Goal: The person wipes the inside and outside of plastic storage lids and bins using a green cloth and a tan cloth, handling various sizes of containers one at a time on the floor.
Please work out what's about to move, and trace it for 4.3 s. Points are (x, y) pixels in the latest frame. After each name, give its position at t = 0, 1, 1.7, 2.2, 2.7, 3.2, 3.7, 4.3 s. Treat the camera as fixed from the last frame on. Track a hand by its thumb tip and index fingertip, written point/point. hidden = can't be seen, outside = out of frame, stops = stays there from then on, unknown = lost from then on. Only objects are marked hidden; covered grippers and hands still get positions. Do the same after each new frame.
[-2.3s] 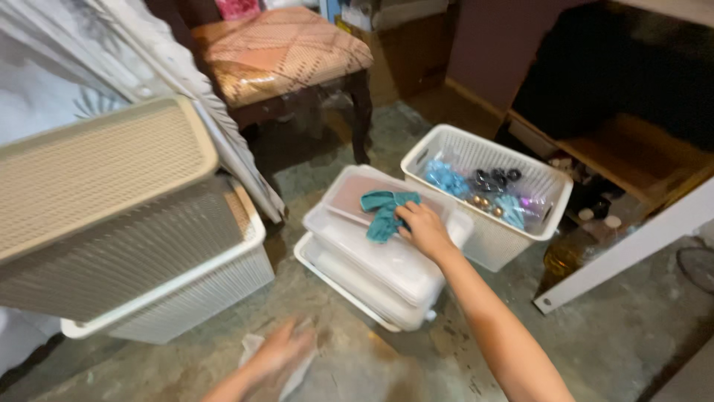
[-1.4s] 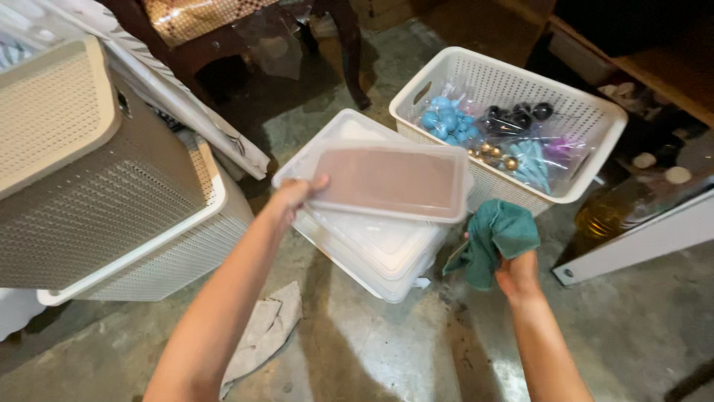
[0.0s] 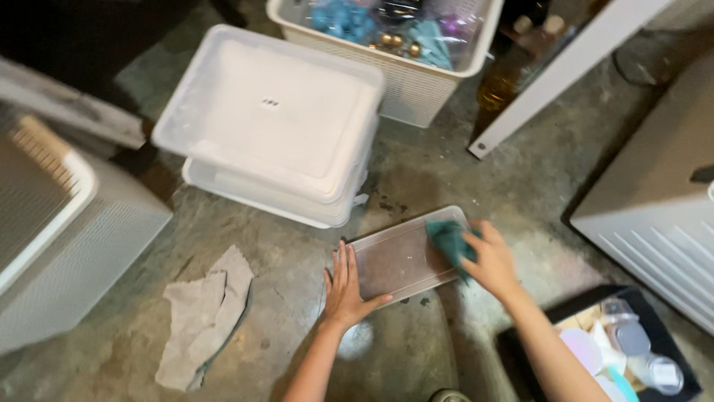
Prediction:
green cloth: (451, 242) (429, 231) (412, 237) (432, 227) (359, 273) (296, 297) (281, 297) (279, 306)
narrow translucent lidded box with brown contents: (408, 256) (406, 247) (407, 247) (374, 239) (266, 295) (238, 334) (206, 339) (222, 335)
left hand: (389, 301)/(344, 246) (383, 300)/(343, 244) (386, 298)/(344, 241) (346, 280)/(294, 253) (224, 366)/(211, 315) (209, 374)/(176, 334) (176, 339)/(172, 314) (170, 337)/(193, 304)
right hand: (460, 257)/(461, 236) (397, 247)/(389, 233) (376, 262)/(376, 241) (429, 229)/(445, 220) (353, 276)/(363, 262) (291, 300)/(301, 277) (276, 301)/(263, 276) (261, 302)/(266, 281)

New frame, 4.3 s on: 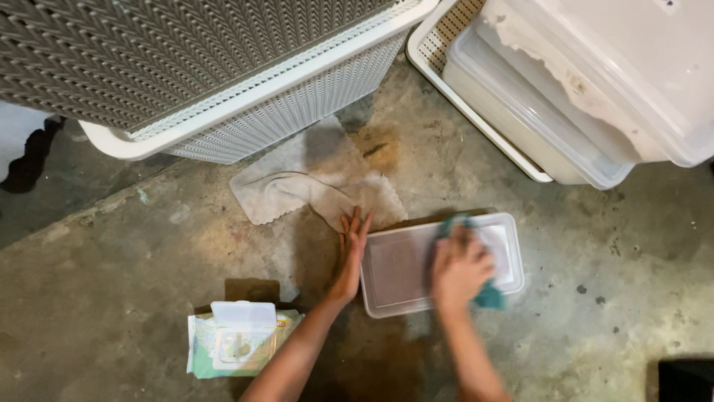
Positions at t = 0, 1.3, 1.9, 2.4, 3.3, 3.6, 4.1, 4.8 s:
green cloth: (469, 257) (377, 292) (461, 306) (470, 260) (498, 295) (484, 268) (478, 264) (509, 297)
narrow translucent lidded box with brown contents: (438, 265) (437, 287) (442, 278) (437, 276) (442, 281) (435, 278) (437, 277) (441, 286)
left hand: (358, 240)/(368, 214) (358, 324)/(358, 239) (361, 325)/(390, 243) (385, 331)/(377, 232) (383, 330)/(374, 234) (379, 327)/(374, 232) (380, 327)/(373, 233) (395, 326)/(359, 246)
right hand: (444, 243)/(461, 224) (366, 299)/(361, 268) (462, 325)/(458, 309) (476, 258)/(495, 230) (509, 289)/(510, 265) (478, 250)/(480, 238) (473, 252)/(481, 236) (512, 297)/(516, 271)

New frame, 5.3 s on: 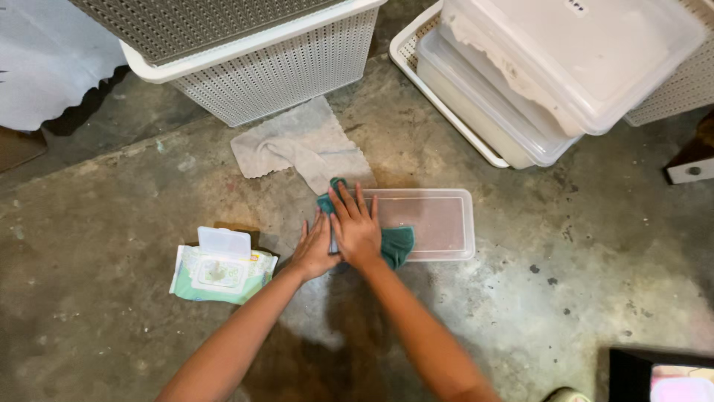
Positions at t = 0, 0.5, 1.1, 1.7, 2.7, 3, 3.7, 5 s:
green cloth: (379, 237) (448, 221) (468, 263) (472, 292) (449, 252) (381, 252) (516, 224) (456, 235)
narrow translucent lidded box with brown contents: (403, 224) (403, 227) (403, 220) (405, 239) (390, 270) (399, 274) (371, 283) (386, 232)
left hand: (350, 256)/(330, 205) (355, 252)/(327, 205) (338, 222)/(329, 224) (366, 212)/(348, 200) (364, 297)/(338, 266) (360, 298)/(335, 268) (322, 272)/(310, 265) (317, 243)/(318, 239)
right hand: (333, 218)/(333, 190) (441, 235)/(456, 209) (493, 249)/(487, 247) (480, 273)/(478, 260) (404, 265)/(399, 251) (371, 288)/(370, 264) (569, 209)/(548, 206) (448, 253)/(452, 223)

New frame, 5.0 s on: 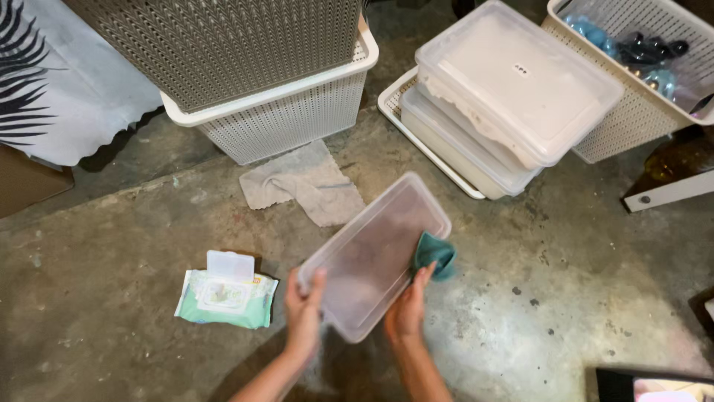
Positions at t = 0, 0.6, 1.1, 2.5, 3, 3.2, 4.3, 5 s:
green cloth: (434, 256) (406, 249) (455, 206) (438, 257) (445, 296) (458, 242) (489, 228) (470, 210)
narrow translucent lidded box with brown contents: (374, 256) (374, 221) (396, 232) (406, 269) (380, 249) (374, 246) (433, 271) (428, 261)
left hand: (314, 266)/(314, 265) (325, 252)/(319, 243) (363, 289)/(345, 260) (379, 268)/(371, 252) (363, 261)/(345, 254) (380, 264)/(348, 258) (413, 283)/(406, 278) (405, 278)/(425, 283)
right hand: (427, 270)/(430, 247) (404, 253)/(410, 241) (449, 208)/(437, 200) (442, 270)/(434, 261) (446, 301)/(437, 288) (460, 258)/(450, 243) (486, 247)/(462, 245) (472, 231)/(432, 227)

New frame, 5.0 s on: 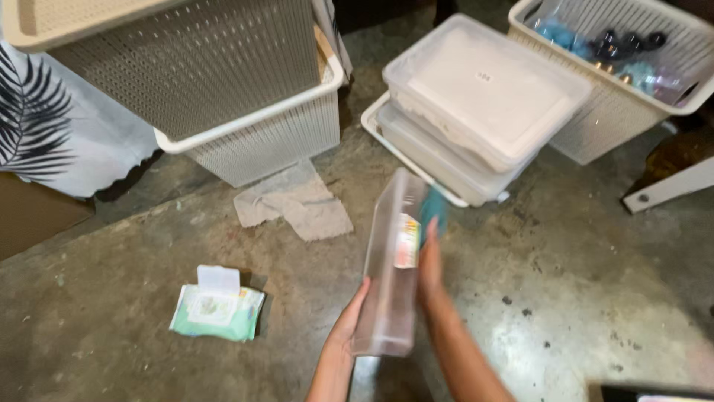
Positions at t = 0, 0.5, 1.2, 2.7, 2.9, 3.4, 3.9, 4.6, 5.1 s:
green cloth: (433, 211) (445, 194) (450, 210) (424, 276) (420, 264) (469, 247) (519, 215) (522, 181) (572, 215)
narrow translucent lidded box with brown contents: (392, 264) (393, 267) (390, 292) (287, 271) (284, 282) (298, 267) stops
large translucent lidded box with white label: (484, 90) (484, 90) (484, 90) (484, 90) (484, 90) (484, 90) (484, 90) (482, 92) (471, 188)
left hand: (367, 281)/(391, 285) (371, 283)/(392, 293) (365, 296)/(375, 299) (279, 290)/(254, 287) (299, 281)/(264, 273) (475, 221)/(478, 213) (442, 172)/(446, 172) (499, 132)/(473, 142) (417, 249)/(423, 254)
right hand: (434, 231)/(399, 230) (441, 216)/(404, 220) (445, 212)/(435, 214) (426, 265)/(430, 271) (427, 223)/(407, 252) (497, 215)/(490, 200) (496, 235)/(508, 212) (538, 162)/(523, 155) (569, 211)/(562, 205)

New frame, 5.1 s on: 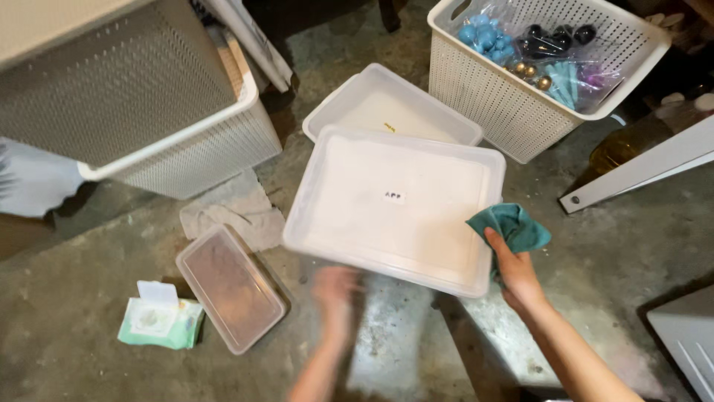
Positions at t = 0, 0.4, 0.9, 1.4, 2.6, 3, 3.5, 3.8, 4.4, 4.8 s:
green cloth: (509, 229) (521, 269) (507, 282) (524, 281) (396, 296) (402, 301) (377, 317) (459, 274) (524, 269) (417, 260)
large translucent lidded box with white label: (394, 208) (400, 262) (398, 286) (393, 291) stops
left hand: (339, 271)/(348, 274) (310, 253)/(309, 265) (317, 243)/(287, 229) (373, 226)/(341, 195) (340, 267)/(324, 238) (350, 289)/(328, 255) (337, 295)/(314, 269) (337, 295)/(313, 268) (449, 328)/(451, 286) (319, 250)/(313, 237)
right hand: (491, 231)/(490, 222) (503, 278)/(503, 266) (506, 285)/(516, 295) (522, 288)/(522, 281) (500, 281)/(492, 295) (445, 323)/(453, 343) (356, 330)/(353, 290) (467, 272)/(462, 249) (560, 249)/(529, 239) (403, 263)/(411, 235)

